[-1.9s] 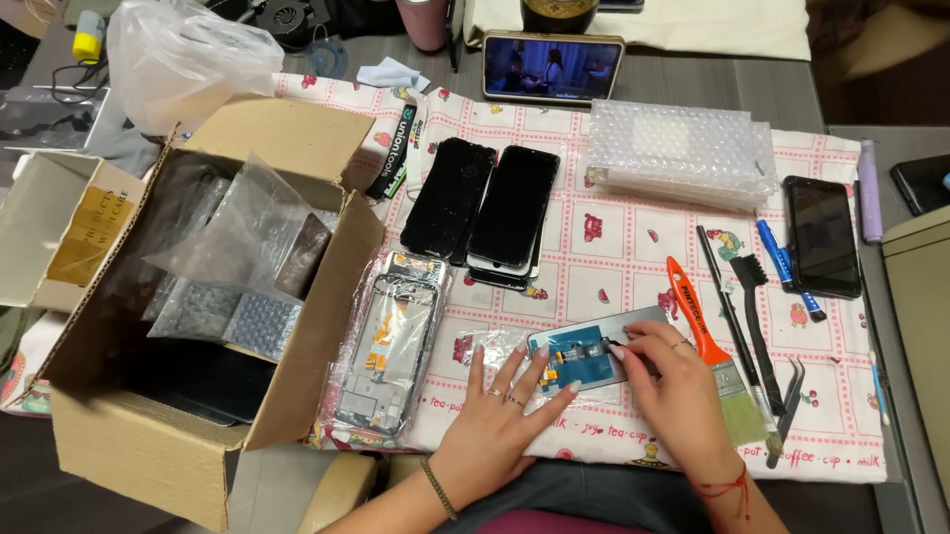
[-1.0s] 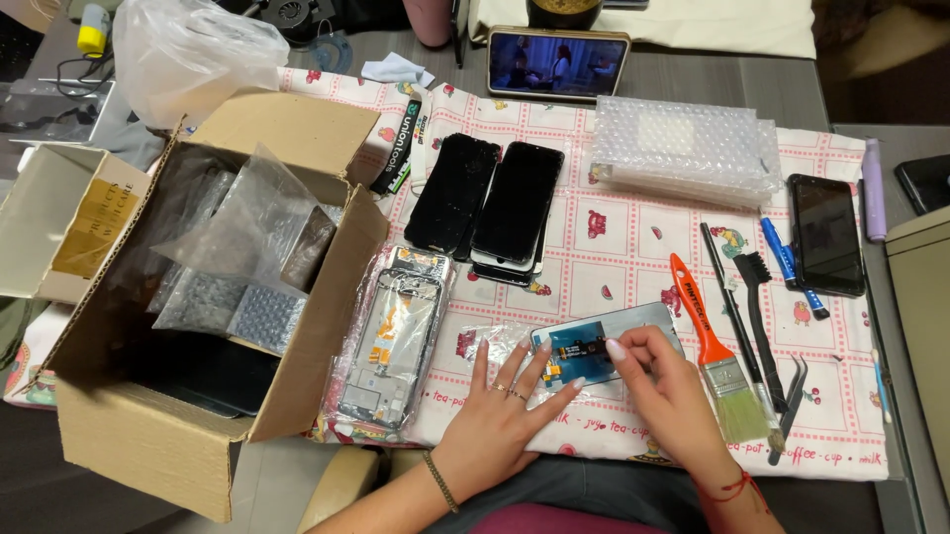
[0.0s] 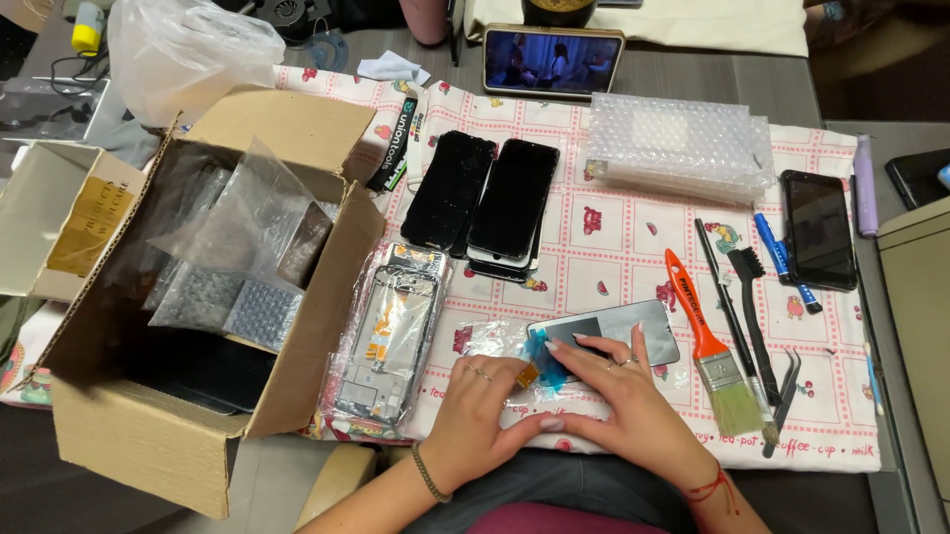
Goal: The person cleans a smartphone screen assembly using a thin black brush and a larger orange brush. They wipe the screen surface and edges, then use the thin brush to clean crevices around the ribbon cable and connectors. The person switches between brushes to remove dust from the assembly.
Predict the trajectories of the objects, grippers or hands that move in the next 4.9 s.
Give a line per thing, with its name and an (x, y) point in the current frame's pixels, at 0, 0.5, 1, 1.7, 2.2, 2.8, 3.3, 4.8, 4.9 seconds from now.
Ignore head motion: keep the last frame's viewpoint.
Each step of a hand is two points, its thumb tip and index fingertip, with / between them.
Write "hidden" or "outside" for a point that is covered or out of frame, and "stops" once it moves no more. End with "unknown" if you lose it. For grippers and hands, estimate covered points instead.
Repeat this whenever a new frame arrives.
left hand: (555, 420)/(529, 370) (508, 364)/(502, 378) (501, 359)/(492, 369) (504, 359)/(494, 368) (541, 354)/(545, 336) (596, 350)/(565, 346) (576, 335)/(562, 353) (551, 356)/(550, 321) (560, 359)/(557, 320)
right hand: (552, 423)/(549, 350) (545, 431)/(547, 339) (549, 412)/(550, 342) (556, 392)/(550, 342) (581, 366)/(594, 318) (603, 356)/(617, 314) (598, 361)/(607, 332) (569, 374)/(581, 362) (570, 377)/(585, 365)

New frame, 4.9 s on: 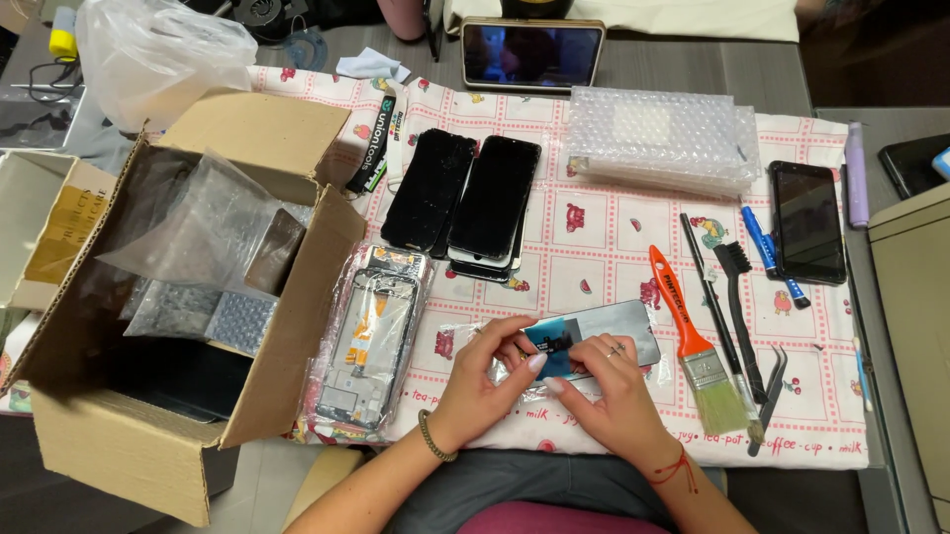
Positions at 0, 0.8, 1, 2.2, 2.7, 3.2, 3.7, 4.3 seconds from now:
left hand: (539, 362)/(536, 322) (543, 364)/(533, 337) (545, 363)/(536, 339) (545, 367)/(540, 372) (532, 358)/(509, 387) (507, 346)/(498, 372) (477, 370)/(461, 390) (468, 374)/(453, 393)
right hand: (551, 379)/(567, 367) (566, 365)/(561, 371) (567, 363)/(564, 365) (569, 359)/(573, 367) (580, 347)/(582, 359) (581, 345)/(583, 358) stops

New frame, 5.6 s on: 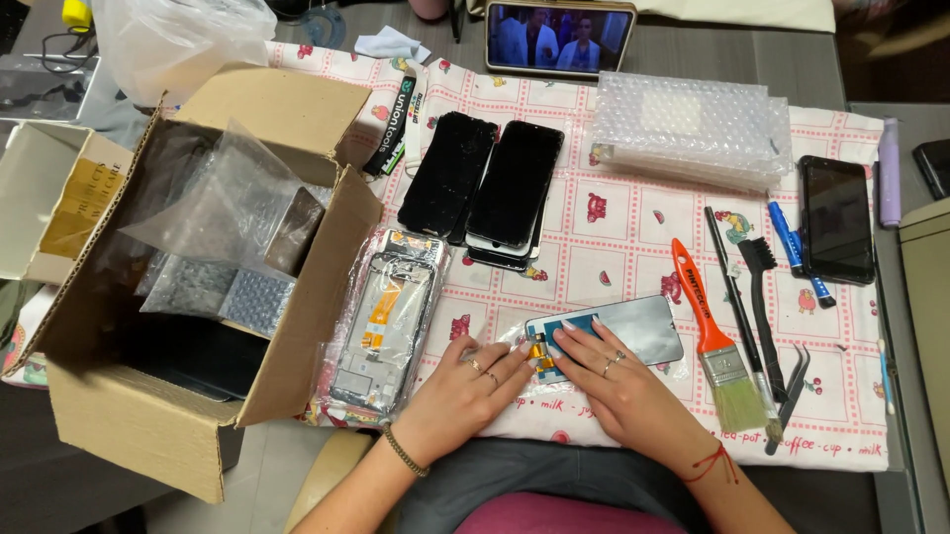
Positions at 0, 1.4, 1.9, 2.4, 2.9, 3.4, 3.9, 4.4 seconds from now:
thin long black paintbrush: (742, 316) (742, 316) (742, 316) (740, 313) (763, 310) (747, 330) (683, 334) (672, 336)
left hand: (510, 377)/(529, 368) (505, 387)/(533, 353) (513, 396)/(536, 373) (513, 401)/(539, 374) stops
right hand: (581, 382)/(548, 358) (572, 391)/(542, 354) (571, 390)/(543, 359) (748, 334)/(751, 315) (752, 341)/(773, 344) (645, 325)/(647, 306) (597, 338)/(600, 330) (589, 328)/(585, 316)

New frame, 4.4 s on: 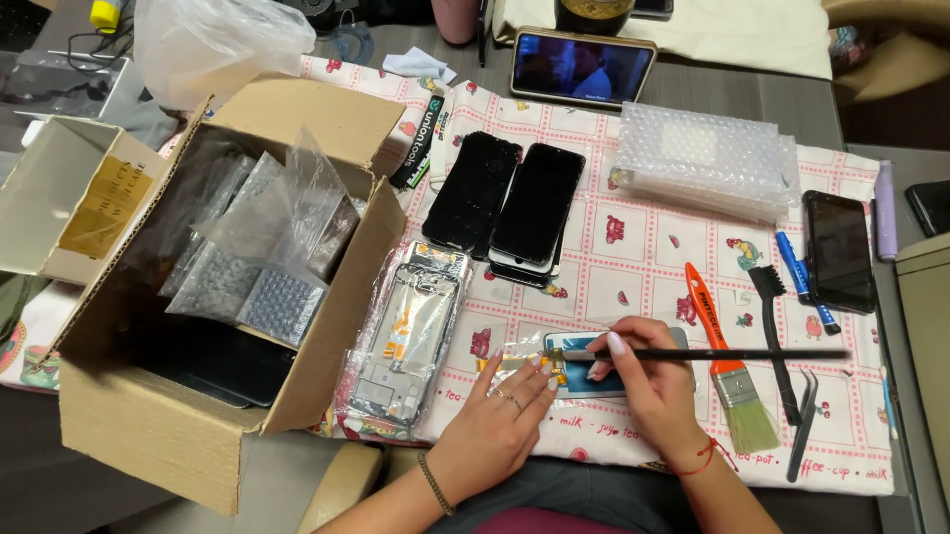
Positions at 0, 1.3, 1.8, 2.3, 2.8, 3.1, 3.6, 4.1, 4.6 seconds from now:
thin long black paintbrush: (698, 355) (700, 347) (701, 326) (718, 324) (762, 322) (771, 320) (794, 327) (821, 336) (821, 335)
right hand: (616, 345)/(611, 333) (629, 351)/(623, 333) (646, 331)/(644, 330) (669, 326)/(668, 329) (695, 321)/(691, 330) (706, 323)/(701, 338) (727, 328)/(726, 348) (760, 315)/(744, 335) (767, 316)/(754, 337)

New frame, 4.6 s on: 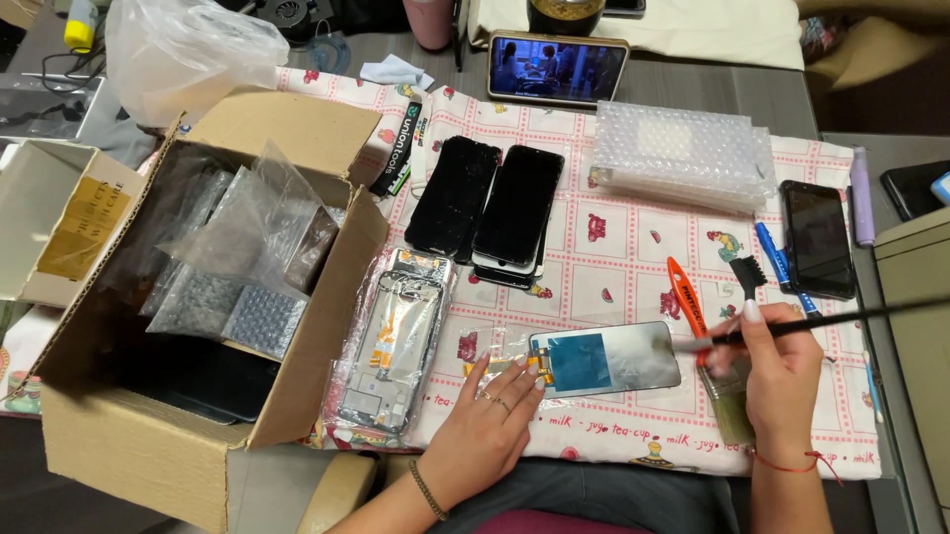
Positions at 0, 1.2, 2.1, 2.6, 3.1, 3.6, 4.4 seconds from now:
thin long black paintbrush: (802, 325) (630, 327) (557, 305) (607, 270) (634, 281) (637, 272) (646, 259)
right hand: (749, 308)/(737, 329) (552, 336)/(554, 353) (493, 333)/(482, 345) (565, 297)/(566, 316) (572, 299)/(559, 317) (585, 295)/(573, 326) (609, 278)/(602, 309)

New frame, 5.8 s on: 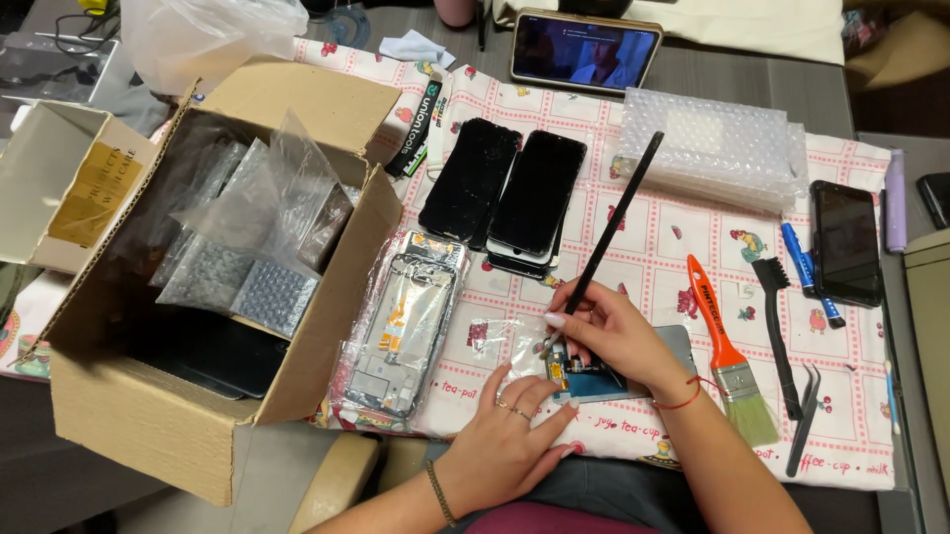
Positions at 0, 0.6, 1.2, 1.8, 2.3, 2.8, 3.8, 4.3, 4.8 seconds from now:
thin long black paintbrush: (604, 242) (600, 241) (584, 247) (576, 263) (582, 299) (535, 318) (587, 288) (606, 279) (575, 292)
left hand: (572, 447)/(572, 410) (573, 450)/(570, 406) (577, 463)/(575, 404) (582, 471)/(586, 413) (585, 480)/(592, 414) (579, 479)/(587, 417) (577, 469)/(593, 412) stops
right hand: (550, 319)/(552, 310) (549, 318)/(550, 311) (550, 322)/(553, 320) (548, 334)/(545, 332) (542, 346)/(537, 348) (536, 378)/(536, 376) (549, 348)/(551, 353) (550, 333)/(547, 343) (550, 358)/(555, 365)

